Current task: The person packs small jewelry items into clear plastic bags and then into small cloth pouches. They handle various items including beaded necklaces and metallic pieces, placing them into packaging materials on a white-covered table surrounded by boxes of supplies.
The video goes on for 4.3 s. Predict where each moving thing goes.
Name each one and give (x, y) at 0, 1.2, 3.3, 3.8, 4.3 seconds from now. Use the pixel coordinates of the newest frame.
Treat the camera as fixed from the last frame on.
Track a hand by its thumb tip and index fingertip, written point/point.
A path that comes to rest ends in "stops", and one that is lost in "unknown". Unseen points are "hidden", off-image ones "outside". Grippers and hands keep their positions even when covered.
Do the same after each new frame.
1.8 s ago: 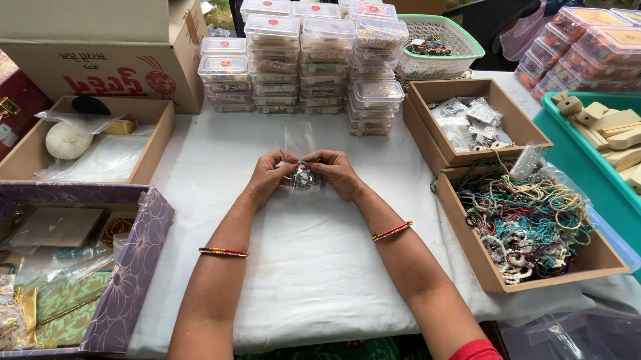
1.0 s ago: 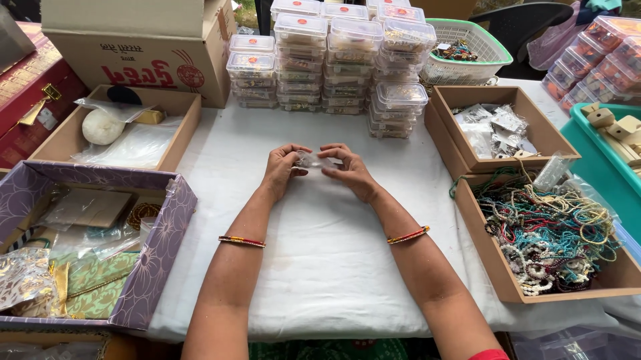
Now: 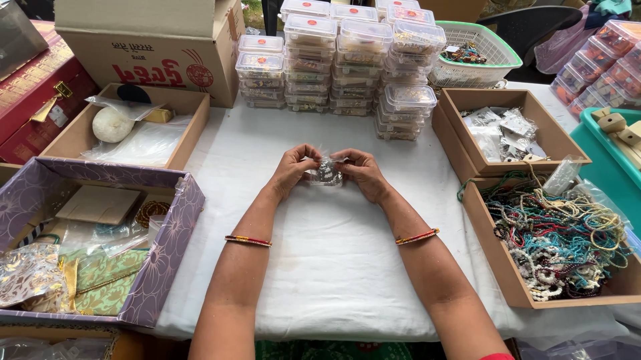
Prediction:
small clear plastic bag of metallic jewelry: (325, 170) (329, 151) (315, 149) stops
left hand: (317, 163)/(318, 159) (324, 161)/(327, 140) unknown
right hand: (337, 165)/(333, 157) (337, 156)/(349, 142) (326, 148)/(325, 145) stops

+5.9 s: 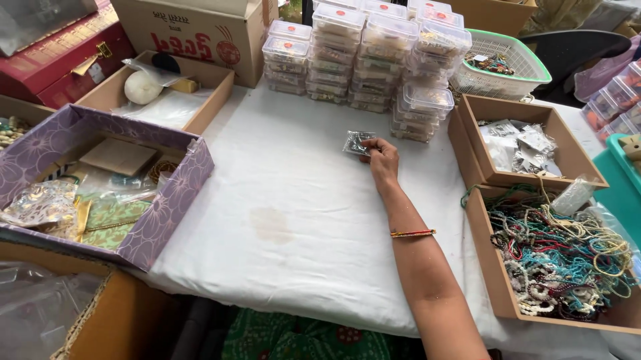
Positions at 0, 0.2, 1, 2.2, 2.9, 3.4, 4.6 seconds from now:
small clear plastic bag of metallic jewelry: (358, 143) (356, 143) (356, 141) (346, 128) (305, 172) (307, 178) (312, 153)
clear plastic box with hinged lid: hidden hidden hidden (311, 159) (308, 158) (310, 161) (299, 138)
right hand: (373, 150)/(362, 142) (371, 147)/(360, 143) (371, 148)/(358, 142) (361, 140)/(354, 137) (312, 171)/(322, 155) (318, 167)/(335, 166) (318, 157)/(327, 153)

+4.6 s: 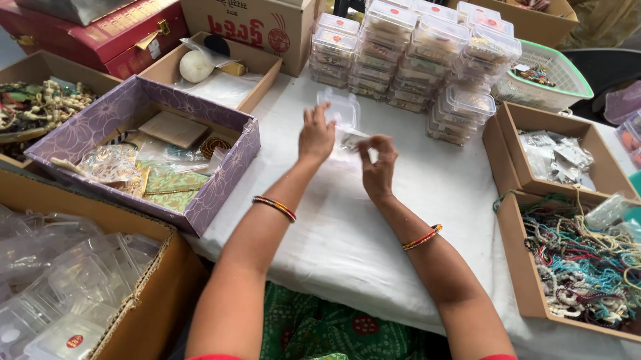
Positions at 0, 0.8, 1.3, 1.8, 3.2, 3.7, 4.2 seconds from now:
small clear plastic bag of metallic jewelry: (352, 139) (362, 143) (342, 172) (342, 169) (408, 137) (376, 150) (374, 140)
gold-patterned sheer cloth pouch: (110, 165) (110, 165) (130, 182) (214, 59) (357, 127) (353, 123) (352, 125)
right hand: (358, 143)/(365, 141) (374, 150)/(376, 147) (350, 174)/(346, 162) (342, 174)/(348, 164) (405, 141)/(415, 129) (383, 155)/(379, 149) (376, 146)/(379, 140)

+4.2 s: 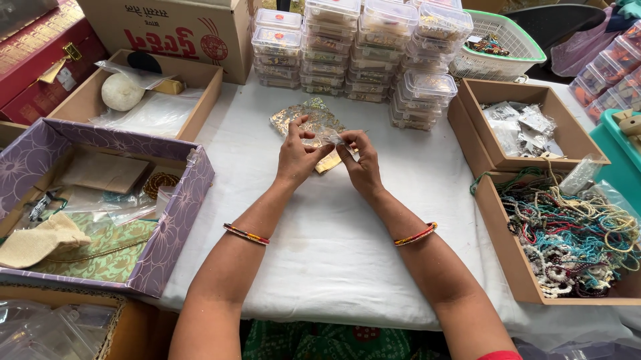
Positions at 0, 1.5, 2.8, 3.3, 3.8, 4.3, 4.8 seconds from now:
small clear plastic bag of metallic jewelry: (334, 140) (354, 131) (350, 129) (349, 127) (330, 143) hidden hidden
gold-patterned sheer cloth pouch: (309, 128) (312, 129) (320, 127) (321, 133) (318, 126) stops
left hand: (334, 147)/(309, 119) (321, 151)/(320, 149) (327, 158)/(323, 148) (316, 144)/(318, 145) (315, 157)/(330, 134) (317, 154)/(331, 138) (319, 147)/(333, 138)
right hand: (337, 146)/(339, 140) (358, 137)/(364, 131) (355, 137)/(361, 131) (353, 137)/(360, 129) (340, 151)/(336, 147) (326, 163)/(322, 154) (309, 148)/(303, 131)

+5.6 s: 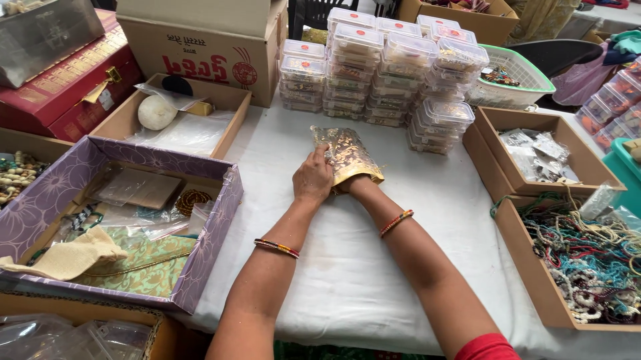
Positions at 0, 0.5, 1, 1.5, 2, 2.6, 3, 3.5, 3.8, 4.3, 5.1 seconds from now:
gold-patterned sheer cloth pouch: (346, 154) (347, 155) (345, 137) (354, 162) (346, 169) (350, 179) (344, 175) (356, 170) (375, 176) (338, 167) (339, 167)
left hand: (326, 163)/(326, 146) (317, 160)/(321, 160) (337, 158)/(320, 135) (332, 171)/(330, 161) (322, 172)/(322, 165) (323, 166)/(312, 173) (317, 171)/(315, 157) (327, 182)/(327, 163) (344, 200)/(366, 182) (331, 175)/(327, 155) (333, 163)/(330, 152)
right hand: (324, 172)/(324, 151) (331, 195)/(335, 178) (368, 97)/(363, 98) (395, 161)/(391, 158) (357, 196)/(351, 180) (374, 187)/(375, 186) (371, 175)/(380, 163) (387, 162)/(392, 148) (398, 152)/(404, 131) (350, 174)/(349, 169) (356, 194)/(347, 189)

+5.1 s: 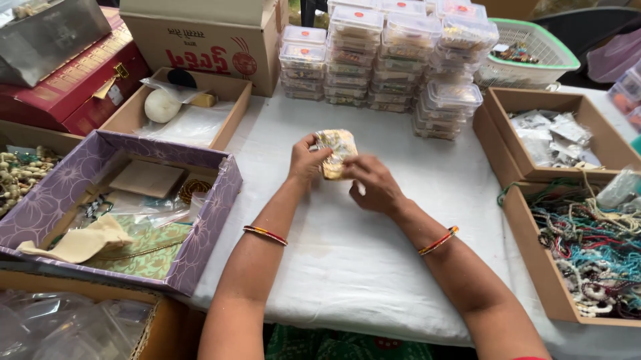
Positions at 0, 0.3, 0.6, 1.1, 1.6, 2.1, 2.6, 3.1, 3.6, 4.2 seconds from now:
gold-patterned sheer cloth pouch: (335, 153) (341, 167) (360, 146) (354, 167) (350, 185) (347, 174) (355, 179) (354, 179) (344, 178) (331, 175)
left hand: (330, 149)/(328, 138) (335, 159)/(337, 150) (344, 152)/(334, 150) (357, 165)/(353, 152) (353, 183)/(353, 182) (351, 176)/(342, 156) (348, 175)/(352, 167) (347, 178)/(352, 181) (341, 178)/(339, 151) (328, 175)/(331, 169)
right hand: (352, 181)/(343, 176) (360, 170)/(351, 146) (353, 163)/(352, 150) (370, 147)/(359, 144) (357, 158)/(351, 160) (359, 159)/(357, 151) (363, 162)/(362, 158) (364, 160)/(363, 155) (349, 175)/(350, 171) (327, 197)/(337, 184)

